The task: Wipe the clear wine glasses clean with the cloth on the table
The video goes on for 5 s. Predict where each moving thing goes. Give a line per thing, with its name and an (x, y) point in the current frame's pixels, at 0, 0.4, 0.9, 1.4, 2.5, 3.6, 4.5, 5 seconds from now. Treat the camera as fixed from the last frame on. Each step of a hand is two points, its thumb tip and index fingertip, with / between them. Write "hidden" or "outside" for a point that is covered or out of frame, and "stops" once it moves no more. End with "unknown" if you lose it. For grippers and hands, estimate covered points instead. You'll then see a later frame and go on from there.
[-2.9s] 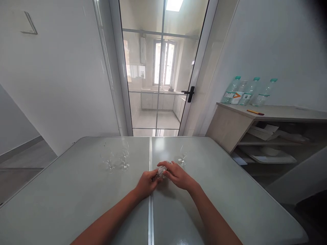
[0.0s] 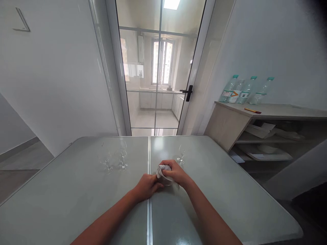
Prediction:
white cloth: (164, 171) (164, 170) (154, 162) (154, 164) (153, 187) (160, 177) (163, 172) (162, 175)
clear wine glass: (162, 175) (159, 170) (153, 167) (153, 167) (151, 167) (148, 164) (150, 167) (151, 166)
left hand: (160, 184)/(160, 186) (158, 174)/(157, 182) (155, 170)/(157, 178) (154, 177)/(158, 177) (146, 164)/(150, 158) (150, 168)/(144, 155) (155, 173)/(148, 160) (156, 173)/(149, 159)
right hand: (162, 172)/(160, 172) (167, 159)/(159, 161) (153, 168)/(155, 156) (152, 172)/(152, 159) (151, 171)/(150, 175) (157, 164)/(156, 168) (163, 170)/(161, 167) (163, 171)/(159, 169)

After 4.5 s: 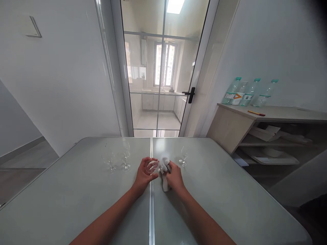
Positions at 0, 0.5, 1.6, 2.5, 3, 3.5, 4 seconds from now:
white cloth: (165, 174) (164, 176) (160, 176) (209, 177) (198, 161) (206, 173) (165, 170)
clear wine glass: (153, 167) (153, 167) (152, 166) (200, 152) (194, 154) (190, 157) (190, 157)
left hand: (158, 174)/(151, 161) (158, 174)/(152, 160) (153, 172)/(151, 157) (156, 168)/(160, 168) (156, 168)/(160, 173) (158, 168)/(159, 168) (156, 170)/(157, 173)
right hand: (165, 171)/(163, 169) (165, 172)/(162, 170) (157, 178)/(158, 178) (196, 157)/(198, 158) (193, 160)/(194, 159) (207, 176)/(206, 177) (175, 165)/(174, 166)

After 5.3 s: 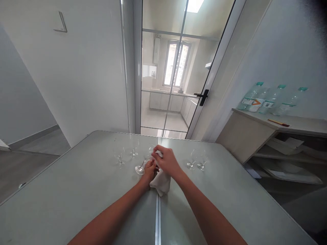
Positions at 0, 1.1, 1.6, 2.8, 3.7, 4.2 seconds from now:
white cloth: (161, 182) (184, 163) (177, 173) (179, 176) (175, 174) (180, 166)
clear wine glass: (146, 161) (171, 172) (171, 175) stops
left hand: (156, 158)/(158, 157) (172, 180)/(172, 178) (171, 183)/(171, 181) (171, 182)/(173, 178) (171, 182)/(173, 177) (172, 181)/(171, 183)
right hand: (153, 153)/(153, 154) (183, 168)/(179, 165) (179, 174)/(176, 166) (182, 167)/(174, 166) (179, 168)/(172, 167) (175, 181)/(170, 172)

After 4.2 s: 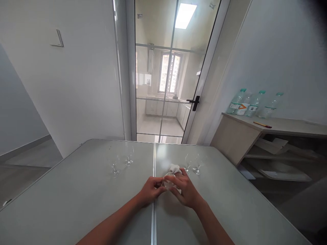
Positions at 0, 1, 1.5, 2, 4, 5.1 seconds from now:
white cloth: (174, 171) (184, 177) (171, 179) (167, 172) hidden (164, 196)
clear wine glass: (168, 182) (167, 184) (167, 184) (162, 174) (161, 175) (159, 175)
left hand: (167, 188)/(167, 190) (168, 188)/(169, 186) (167, 190)/(164, 196) (160, 173)/(162, 180) (163, 183)/(162, 192) (155, 171)/(163, 170)
right hand: (170, 187)/(165, 178) (187, 173)/(184, 166) (179, 170)/(171, 176) (166, 181)/(161, 168) unknown

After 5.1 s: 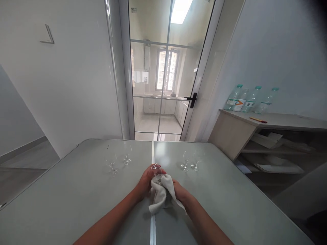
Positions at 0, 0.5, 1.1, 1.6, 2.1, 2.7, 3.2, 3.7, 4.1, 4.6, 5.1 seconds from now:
white cloth: (162, 193) (163, 195) (163, 198) (169, 191) (170, 187) (172, 185) (172, 186) (171, 184) (171, 184) (170, 176) (173, 201)
clear wine glass: (157, 173) (155, 173) (155, 172) (158, 176) (159, 177) (159, 179) (161, 184) (157, 177) (157, 177) (154, 170) (157, 172)
left hand: (152, 169)/(160, 167) (149, 165)/(158, 167) (148, 164)/(154, 164) (162, 186)/(158, 169) (161, 191)/(158, 173) (162, 191)/(159, 173) (164, 197)/(163, 177) (162, 187)/(158, 170) (162, 189)/(159, 172) (160, 178)/(154, 165) (160, 179)/(155, 165)

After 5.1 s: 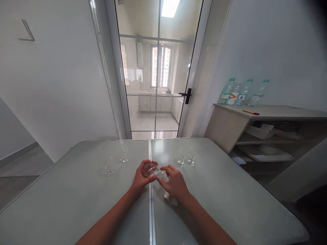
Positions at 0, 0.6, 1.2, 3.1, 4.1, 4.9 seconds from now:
white cloth: (170, 197) (185, 181) (207, 180) (158, 167) (162, 165) (164, 172)
clear wine glass: (153, 171) (190, 157) (207, 157) (200, 157) stops
clear wine glass: (123, 154) (123, 154) (123, 154) (148, 152) (160, 169) (163, 173)
left hand: (156, 177)/(151, 164) (153, 172)/(157, 164) (158, 174)/(161, 170) unknown
right hand: (161, 177)/(160, 171) (186, 158)/(183, 162) (203, 159)/(204, 162) (150, 146)/(151, 149) (169, 168)/(167, 165) (170, 165)/(164, 158)

